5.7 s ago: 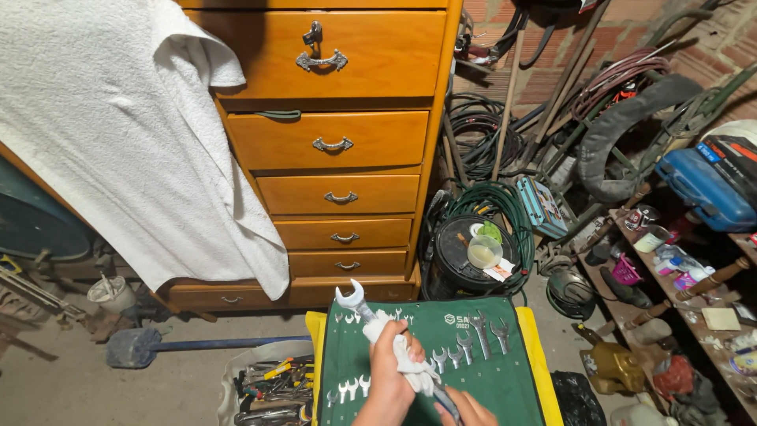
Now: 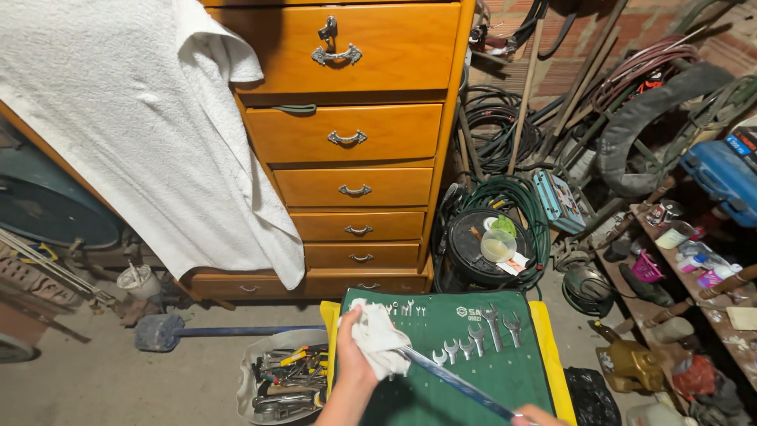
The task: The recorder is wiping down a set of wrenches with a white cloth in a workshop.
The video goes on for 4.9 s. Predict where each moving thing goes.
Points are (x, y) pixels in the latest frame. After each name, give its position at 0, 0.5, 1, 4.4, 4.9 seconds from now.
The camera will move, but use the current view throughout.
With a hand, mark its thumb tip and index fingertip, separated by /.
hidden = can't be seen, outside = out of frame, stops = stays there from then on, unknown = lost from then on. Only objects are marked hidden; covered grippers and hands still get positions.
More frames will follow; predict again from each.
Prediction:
large silver combination wrench: (450, 377) (488, 389) (503, 395) hidden (498, 413)
small white cloth: (381, 341) (408, 366) (421, 394) (445, 378) (467, 389)
left hand: (359, 309)/(374, 307) (411, 341)/(412, 358) (428, 350)/(416, 380) (413, 337)/(436, 345) (461, 374)/(459, 380)

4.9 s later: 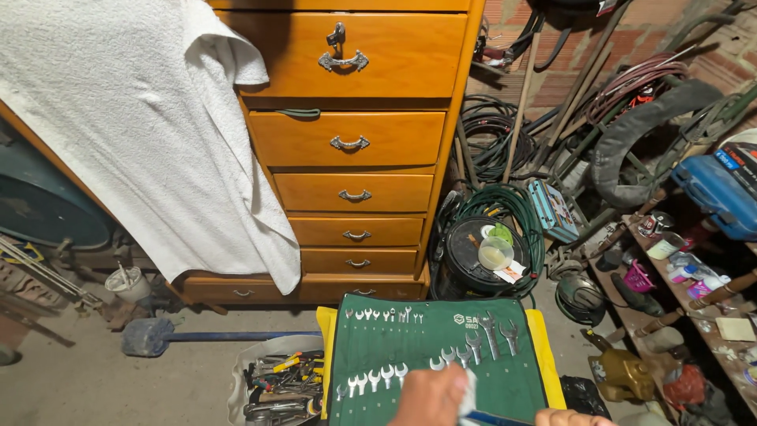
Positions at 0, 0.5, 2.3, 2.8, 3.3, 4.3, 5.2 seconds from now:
large silver combination wrench: (497, 419) (505, 418) (438, 400) (458, 419) (435, 396) (431, 307) (431, 320)
small white cloth: (466, 395) (465, 405) (403, 364) (374, 388) (364, 413) outside outside
left hand: (460, 380)/(457, 386) (466, 384)/(454, 404) (401, 323)/(401, 339) (362, 351)/(364, 362) (357, 381)/(356, 382) (317, 419)/(320, 423) (315, 419)/outside

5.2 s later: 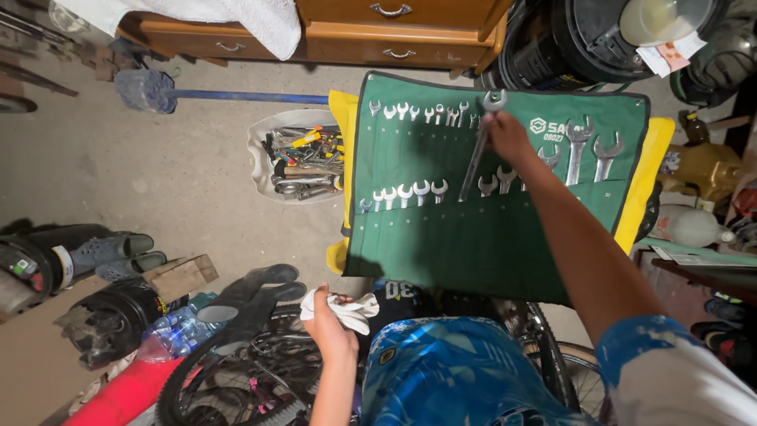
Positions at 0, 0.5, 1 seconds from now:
large silver combination wrench: (479, 148) (457, 194) (457, 192)
left hand: (323, 287)/(326, 296) (327, 279)/(331, 286) (326, 273)/(329, 280)
right hand: (487, 117)/(484, 125) (454, 200)/(460, 204) (487, 196)/(497, 193)

